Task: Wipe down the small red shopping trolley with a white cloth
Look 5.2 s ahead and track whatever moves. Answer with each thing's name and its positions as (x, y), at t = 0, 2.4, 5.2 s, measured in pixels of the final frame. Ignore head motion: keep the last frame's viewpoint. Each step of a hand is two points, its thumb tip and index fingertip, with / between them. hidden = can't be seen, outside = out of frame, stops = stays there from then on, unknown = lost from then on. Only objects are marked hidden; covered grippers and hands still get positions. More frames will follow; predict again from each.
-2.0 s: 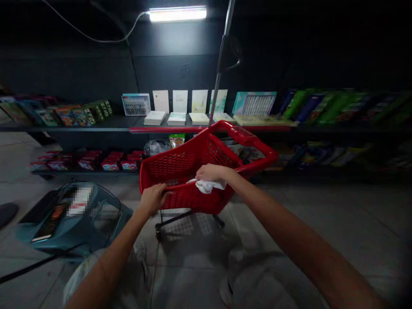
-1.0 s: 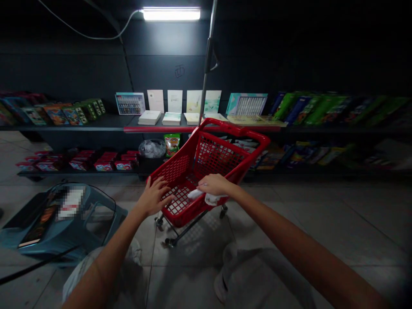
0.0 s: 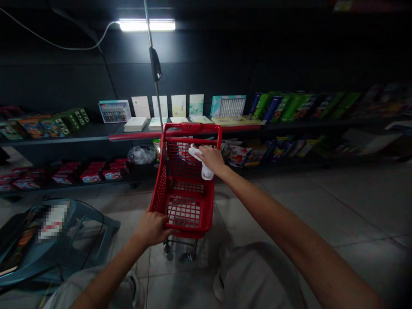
small red shopping trolley: (187, 185) (176, 183) (183, 181)
white cloth: (203, 163) (183, 183) hidden
left hand: (175, 229)/(166, 227) (174, 222)/(168, 222) (160, 195)/(159, 177)
right hand: (197, 156)/(200, 155) (182, 181)/(184, 178) unknown

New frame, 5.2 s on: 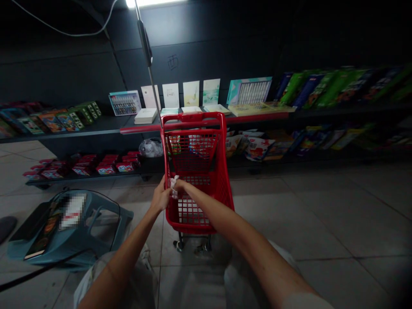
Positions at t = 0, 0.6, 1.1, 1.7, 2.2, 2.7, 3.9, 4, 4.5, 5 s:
small red shopping trolley: (196, 178) (193, 178) (189, 176) (191, 179) (191, 178) (192, 179) (191, 195) (189, 196) (187, 196) (193, 192)
white cloth: hidden (173, 184) (168, 171) (169, 184) (171, 215) (172, 187) (159, 152) (161, 154) (197, 150) (163, 155)
left hand: (171, 192)/(170, 173) (168, 190)/(169, 173) (164, 188)/(164, 172) (166, 193)/(167, 177) (163, 192)/(165, 176) (168, 194)/(170, 181) (163, 192)/(156, 168) (162, 192)/(154, 168) (160, 189)/(153, 166) (164, 191)/(155, 168)

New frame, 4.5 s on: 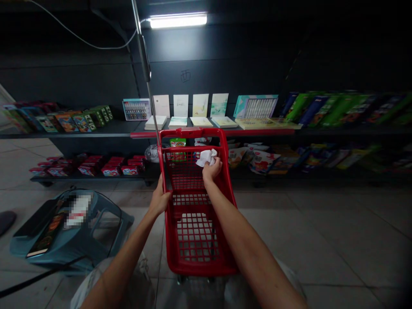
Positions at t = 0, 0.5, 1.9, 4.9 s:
white cloth: (206, 158) (171, 160) (185, 179) (197, 253)
right hand: (208, 163)/(211, 156) (173, 167)/(175, 161) (191, 182)/(191, 178) (180, 255)/(184, 250)

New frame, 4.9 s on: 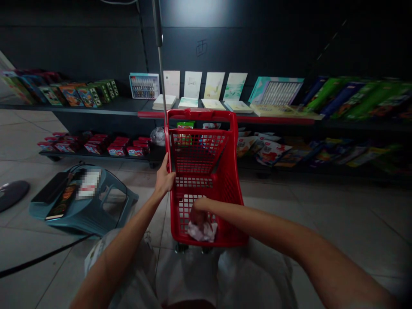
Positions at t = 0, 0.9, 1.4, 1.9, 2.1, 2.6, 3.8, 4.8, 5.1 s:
small red shopping trolley: (202, 181) (195, 177) (192, 174) (191, 174) (192, 176) (192, 173) (217, 163) (212, 158) (214, 158)
white cloth: (202, 230) (200, 226) (209, 215) (205, 168) (207, 165) (209, 162) (243, 147) (280, 140) (264, 142)
left hand: (174, 175)/(167, 153) (169, 173)/(161, 152) (165, 170)/(161, 151) unknown
right hand: (185, 230)/(189, 227) (208, 233)/(206, 230) (219, 210)/(212, 212) (216, 170)/(212, 165) (216, 169)/(212, 164) (219, 168)/(215, 162) (249, 158)/(248, 151) (272, 150)/(282, 142) (258, 153)/(262, 146)

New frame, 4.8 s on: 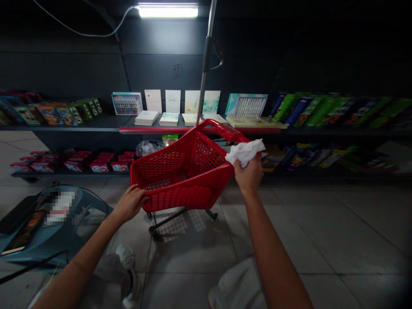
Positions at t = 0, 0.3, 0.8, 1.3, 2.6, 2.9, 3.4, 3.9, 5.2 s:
white cloth: (244, 152) (230, 154) (200, 165) (214, 159) (183, 184) (183, 183) (235, 175) (194, 187) (173, 194)
left hand: (147, 198)/(147, 199) (153, 199)/(151, 199) (157, 195)/(151, 199) (155, 193)/(151, 199) (157, 193)/(152, 200) (156, 193)/(151, 199) (157, 193)/(152, 199) (157, 192)/(153, 198) (149, 188)/(150, 189)
right hand: (238, 161)/(246, 154) (226, 165)/(230, 159) (204, 176)/(204, 171) (221, 170)/(217, 159) (186, 192)/(182, 179) (186, 192)/(181, 180) (230, 178)/(240, 170) (190, 190)/(196, 184) (175, 200)/(170, 198)

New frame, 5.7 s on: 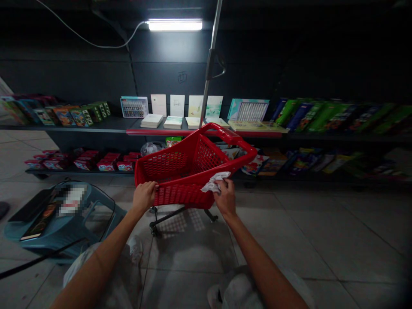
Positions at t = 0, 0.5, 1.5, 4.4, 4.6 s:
white cloth: (215, 182) (197, 189) (162, 202) hidden (244, 171)
left hand: (157, 187)/(157, 188) (158, 187)/(157, 190) (156, 186)/(156, 188) (173, 189)/(174, 183) (176, 190)/(176, 184)

